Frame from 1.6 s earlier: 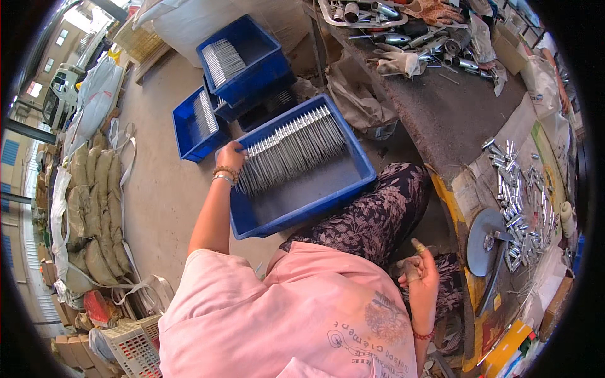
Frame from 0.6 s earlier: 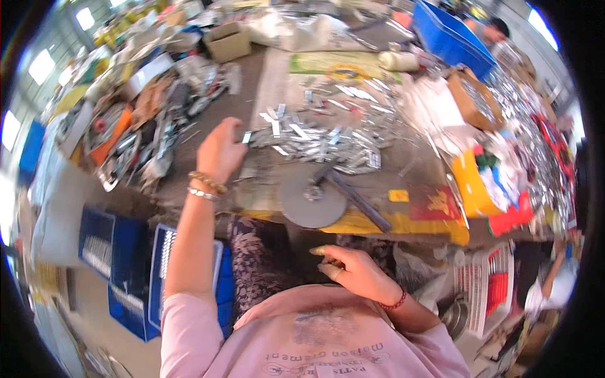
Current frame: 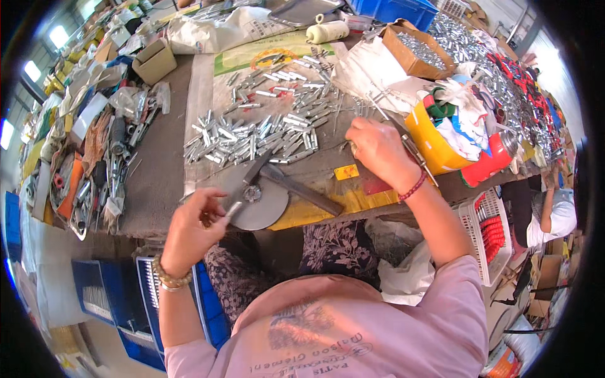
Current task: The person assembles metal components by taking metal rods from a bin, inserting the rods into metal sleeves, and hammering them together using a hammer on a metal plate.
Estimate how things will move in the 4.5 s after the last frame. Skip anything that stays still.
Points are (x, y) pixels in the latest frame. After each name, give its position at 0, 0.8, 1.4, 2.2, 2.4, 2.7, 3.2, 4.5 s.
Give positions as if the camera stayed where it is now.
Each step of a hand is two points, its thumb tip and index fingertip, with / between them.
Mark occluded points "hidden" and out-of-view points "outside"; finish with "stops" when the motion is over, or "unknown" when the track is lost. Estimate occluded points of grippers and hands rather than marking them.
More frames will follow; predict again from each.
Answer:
hammer with dark handle: (295, 186) (295, 186) (295, 186) (295, 186) (295, 186) (295, 186) (295, 186) (277, 195)
silver metal sleeve: (233, 211) (244, 211) (246, 211) (243, 215) (245, 214) (246, 213) (250, 211) (251, 209)
left hand: (222, 215)/(220, 192) (242, 218)/(240, 209) (239, 219)/(237, 211) (238, 222)/(236, 214) (238, 220)/(236, 213) (237, 221)/(236, 211) (243, 218)/(239, 213) (243, 218)/(240, 208)
right hand: (358, 144)/(356, 141) (291, 205)/(288, 199) (278, 207)/(276, 204) (306, 166)/(302, 160) (338, 137)/(335, 132) (333, 134)/(334, 131) (262, 205)/(264, 200) (295, 211)/(272, 189)

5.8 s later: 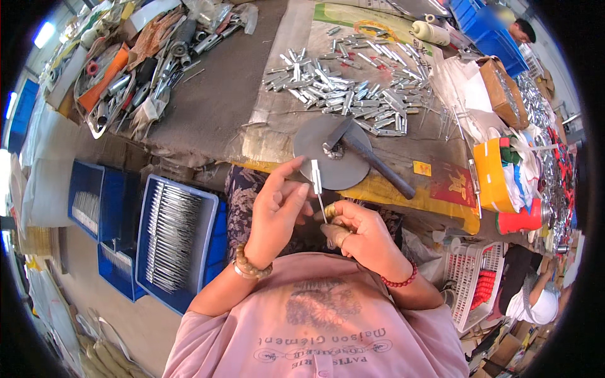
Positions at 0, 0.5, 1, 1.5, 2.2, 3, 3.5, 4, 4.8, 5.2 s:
silver metal sleeve: (316, 176) (264, 178) (148, 267) (149, 275) (156, 277) (156, 277) hidden hidden hidden hidden
thin metal rod: (323, 210) (285, 215) (167, 281) (169, 285) (172, 286) (172, 286) hidden hidden hidden hidden
silver metal sleeve: hidden hidden hidden hidden hidden hidden hidden hidden (282, 83) (251, 92)
left hand: (303, 188)/(297, 161) (263, 198)/(250, 177) (154, 272)/(145, 269) (151, 278)/(146, 275) (149, 284)/(145, 281) (153, 281)/(156, 285) (150, 278)/(149, 276) (145, 267)/(138, 262) (282, 91)/(282, 80) (255, 95)/(257, 75)
right hand: (324, 234)/(322, 222) (317, 228)/(310, 207) (310, 227)/(299, 210) (308, 229)/(297, 214) (310, 232)/(299, 216) (310, 234)/(298, 219) (308, 236)/(298, 221) (311, 239)/(298, 226) (349, 242)/(346, 218) (444, 156)/(443, 145)

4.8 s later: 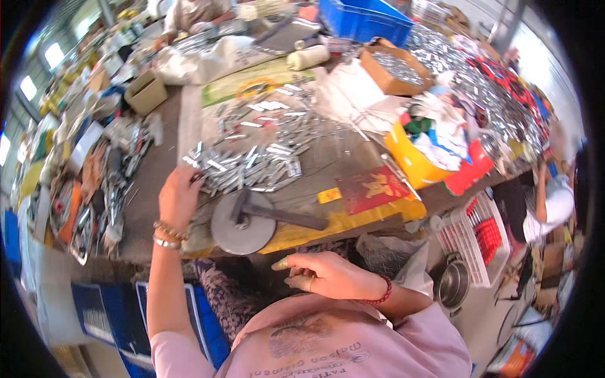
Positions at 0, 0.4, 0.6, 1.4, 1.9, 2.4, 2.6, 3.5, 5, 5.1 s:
silver metal sleeve: (197, 177) (175, 195) (172, 203) (181, 204) (183, 208) (185, 208) (187, 207) (188, 205) stops
pile of silver metal sleeves: (248, 163) (248, 163) (248, 163) (248, 163) (248, 163) (248, 163) (248, 163) (231, 168) (220, 169) (217, 166)
left hand: (199, 183)/(196, 174) (179, 197)/(175, 180) (172, 205)/(163, 190) (184, 212)/(176, 196) (186, 214)/(178, 199) (189, 215)/(181, 199) (190, 214)/(182, 198) stops
right hand: (290, 283)/(279, 265) (350, 170)/(347, 160) (360, 121)/(363, 115) (330, 131)/(340, 117) (320, 106)/(315, 92) (334, 108)/(327, 104) (328, 112)/(321, 108) (235, 157)/(241, 136) (281, 182)/(259, 156) (269, 174)/(248, 154)

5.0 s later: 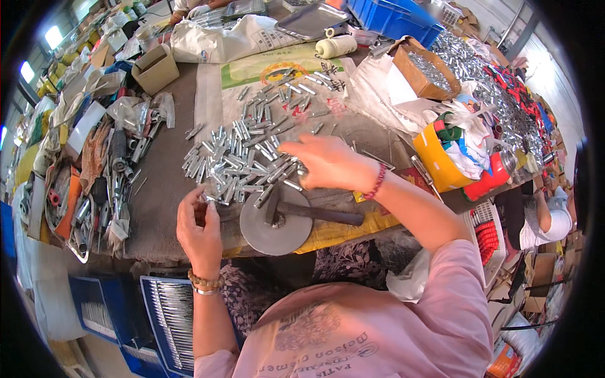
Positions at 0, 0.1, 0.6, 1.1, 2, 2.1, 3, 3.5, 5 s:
right hand: (307, 177)/(284, 148) (293, 167)/(271, 144) (286, 149)/(275, 134) (355, 169)/(343, 150) (276, 181)/(266, 164) (271, 181)/(264, 165) (264, 123)/(267, 111) (279, 78)/(291, 72) (295, 103)/(296, 98)

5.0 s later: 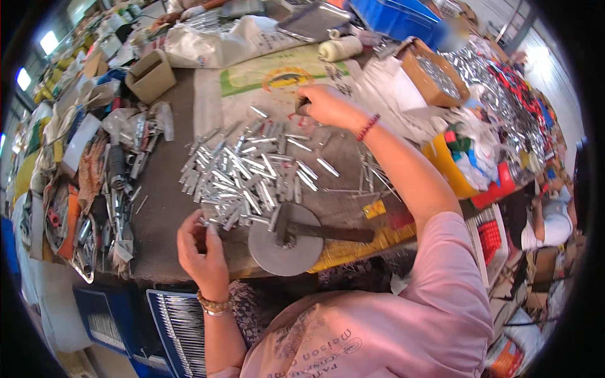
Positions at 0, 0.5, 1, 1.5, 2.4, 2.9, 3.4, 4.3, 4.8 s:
handful of small metal rivets: hidden hidden hidden hidden hidden hidden (426, 67) (411, 107) (351, 191)
left hand: (210, 228)/(202, 211) (204, 222)/(193, 206) (206, 222)/(190, 204) (205, 223)/(189, 204) (210, 226)/(203, 211) (215, 221)/(203, 207) stops
right hand: (302, 111)/(303, 105) (370, 189)/(369, 181) (325, 170)/(332, 159) (322, 140)/(309, 127) (419, 65)/(423, 55) (411, 71)/(417, 62) (411, 70)/(416, 59) (391, 70)/(383, 78) (328, 149)/(323, 148)

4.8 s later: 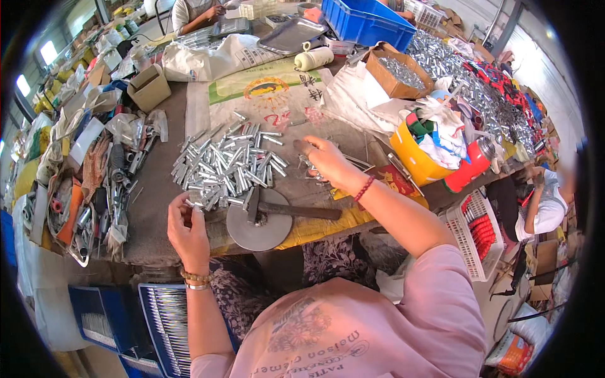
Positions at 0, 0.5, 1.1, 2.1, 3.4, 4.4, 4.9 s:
silver metal sleeve: (193, 205) (195, 203) (195, 203) (197, 203) (246, 231) (250, 238) (251, 238)
thin metal rod: (312, 144) (312, 144) (312, 144) (306, 144) (266, 230) (261, 235) (272, 230)
handful of small metal rivets: (310, 168) (312, 185) stops
left hand: (195, 208)/(188, 194) (196, 209)/(189, 194) (197, 210)/(190, 195) (197, 207)/(192, 196) (243, 238)/(238, 230) (248, 245)/(245, 236) (248, 245)/(244, 238)
right hand: (298, 143)/(296, 145) (303, 179)/(309, 172) (303, 168)/(306, 164) (303, 139)/(313, 130) (287, 227)/(285, 228) (281, 232)/(279, 231) (287, 209)/(286, 206)

